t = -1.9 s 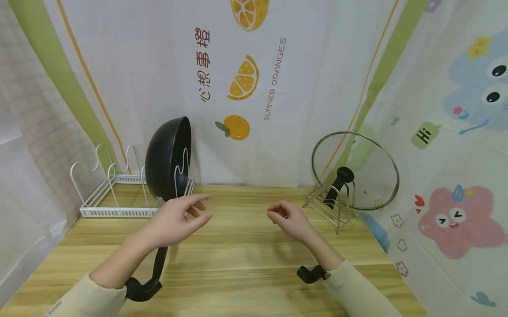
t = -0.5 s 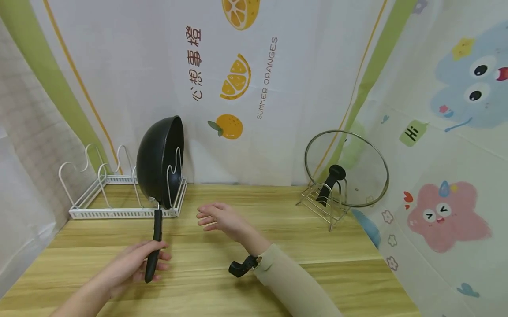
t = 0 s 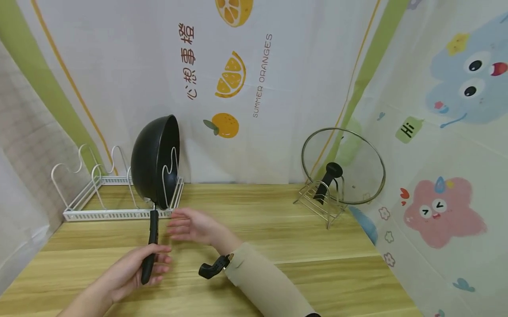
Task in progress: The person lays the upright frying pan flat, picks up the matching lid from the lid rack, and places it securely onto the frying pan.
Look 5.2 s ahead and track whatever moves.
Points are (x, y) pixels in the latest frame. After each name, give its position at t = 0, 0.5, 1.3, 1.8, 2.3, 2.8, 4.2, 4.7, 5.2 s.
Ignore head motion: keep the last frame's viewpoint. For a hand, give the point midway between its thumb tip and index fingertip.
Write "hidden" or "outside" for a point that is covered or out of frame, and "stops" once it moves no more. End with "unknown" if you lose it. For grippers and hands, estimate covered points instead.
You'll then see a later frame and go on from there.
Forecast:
left hand: (164, 249) (161, 251) (162, 250) (162, 249) (158, 252) stops
right hand: (166, 215) (141, 217) (135, 212) (138, 209) stops

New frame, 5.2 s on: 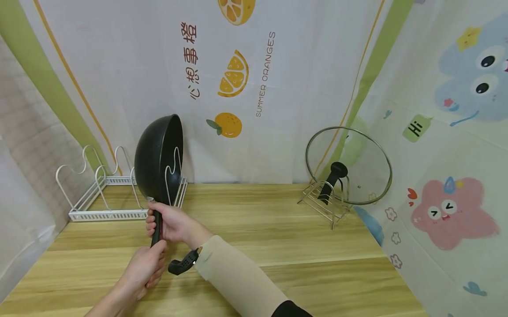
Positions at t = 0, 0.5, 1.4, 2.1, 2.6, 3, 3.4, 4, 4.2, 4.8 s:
black frying pan: (159, 161) (158, 159) (155, 150) (156, 148) (156, 145) (155, 142) (155, 137) (156, 132) (156, 130) (159, 124)
left hand: (158, 254) (157, 253) (154, 251) (155, 249) (154, 247) (152, 247) (150, 243) (149, 242) stops
right hand: (145, 210) (144, 208) (141, 203) (140, 201) (140, 199) (139, 198) (137, 196) (136, 193) stops

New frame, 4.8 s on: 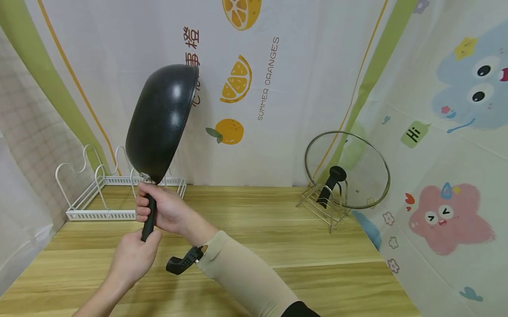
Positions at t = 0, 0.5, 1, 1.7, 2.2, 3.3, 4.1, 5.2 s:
black frying pan: (160, 126) (163, 123) (170, 125) (179, 129) (191, 133) (205, 142) (218, 151) (236, 161)
left hand: (149, 241) (150, 240) (155, 241) (162, 243) (168, 248) (173, 249) (176, 248) (181, 246)
right hand: (137, 191) (138, 190) (144, 191) (153, 192) (165, 192) (176, 192) (186, 194) (201, 199)

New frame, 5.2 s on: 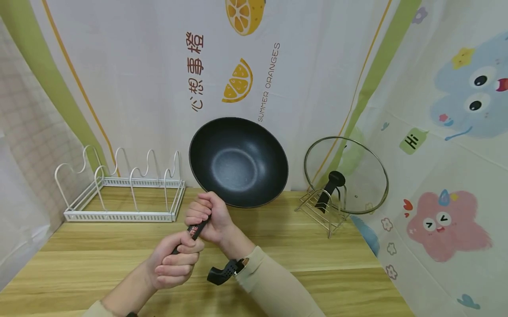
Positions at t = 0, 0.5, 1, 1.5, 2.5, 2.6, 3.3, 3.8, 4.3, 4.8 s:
black frying pan: (237, 164) (240, 169) (244, 171) (246, 175) (245, 179) (245, 180) (244, 181) (244, 184) stops
right hand: (201, 201) (202, 203) (203, 203) (206, 206) (207, 208) (207, 209) (206, 210) stops

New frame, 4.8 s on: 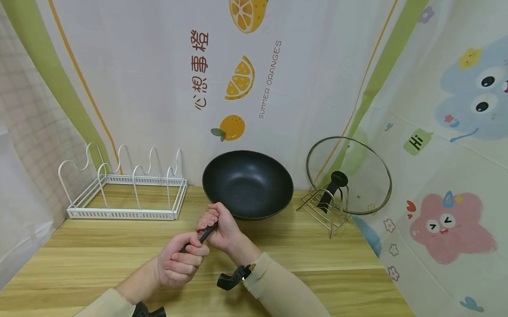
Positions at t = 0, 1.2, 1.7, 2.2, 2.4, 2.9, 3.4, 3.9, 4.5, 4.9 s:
black frying pan: (247, 186) (245, 192) (244, 195) stops

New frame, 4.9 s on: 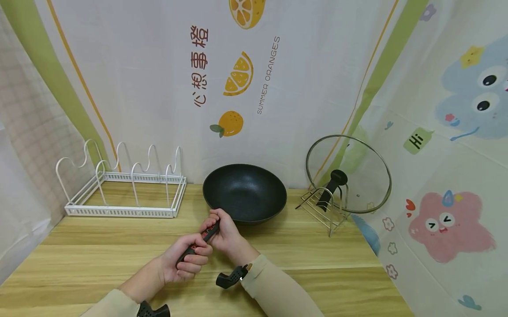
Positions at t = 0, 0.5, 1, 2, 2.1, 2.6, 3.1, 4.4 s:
left hand: (195, 250) (196, 250) (198, 248) (197, 246) (194, 244) (188, 234) (193, 228) (204, 236)
right hand: (210, 216) (209, 215) (208, 216) (208, 226) (212, 227) (237, 230) (269, 223) (282, 189)

